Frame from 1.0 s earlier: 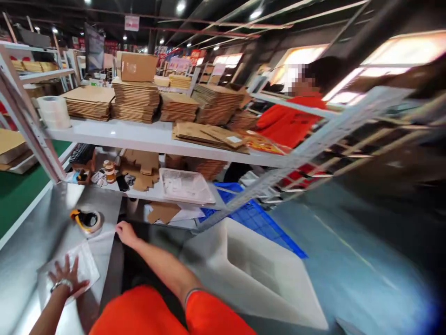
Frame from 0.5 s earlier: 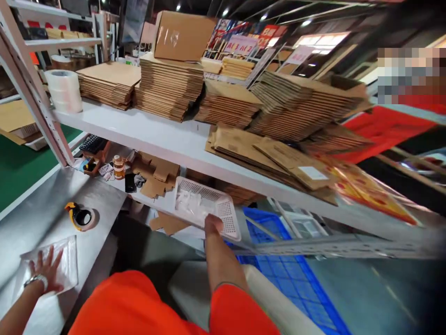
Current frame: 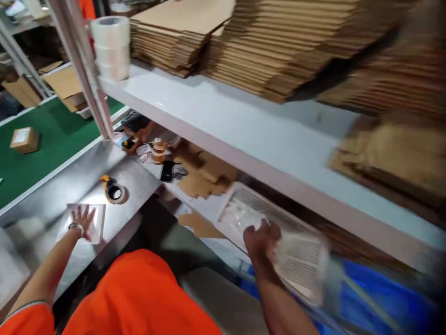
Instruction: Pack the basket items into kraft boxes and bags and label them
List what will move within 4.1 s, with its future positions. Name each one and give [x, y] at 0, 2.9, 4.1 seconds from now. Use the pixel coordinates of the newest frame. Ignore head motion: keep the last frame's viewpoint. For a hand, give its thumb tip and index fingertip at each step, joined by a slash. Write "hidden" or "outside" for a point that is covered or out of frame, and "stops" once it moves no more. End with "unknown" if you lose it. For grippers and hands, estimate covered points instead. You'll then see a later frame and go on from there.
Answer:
white shipping label: hidden [62, 273] [73, 234]
left hand: [87, 242]/[93, 213] [68, 259]/[72, 257] [92, 236]/[94, 239]

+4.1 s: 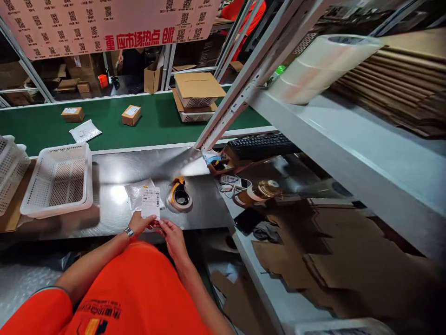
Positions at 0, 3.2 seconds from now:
left hand: [158, 216]/[155, 218] [115, 215]/[116, 217]
right hand: [159, 220]/[156, 221] [143, 202]/[142, 193]

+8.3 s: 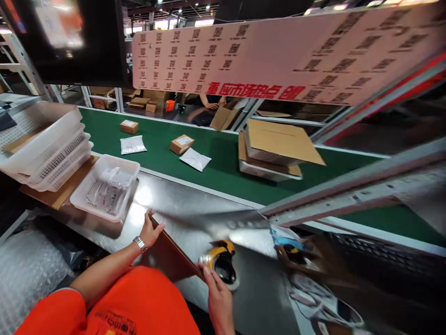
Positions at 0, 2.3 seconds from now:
small kraft box: [171, 253] [181, 257]
left hand: [165, 224]/[154, 210] [175, 237]/[173, 232]
right hand: [205, 267]/[200, 265] [213, 251]/[222, 245]

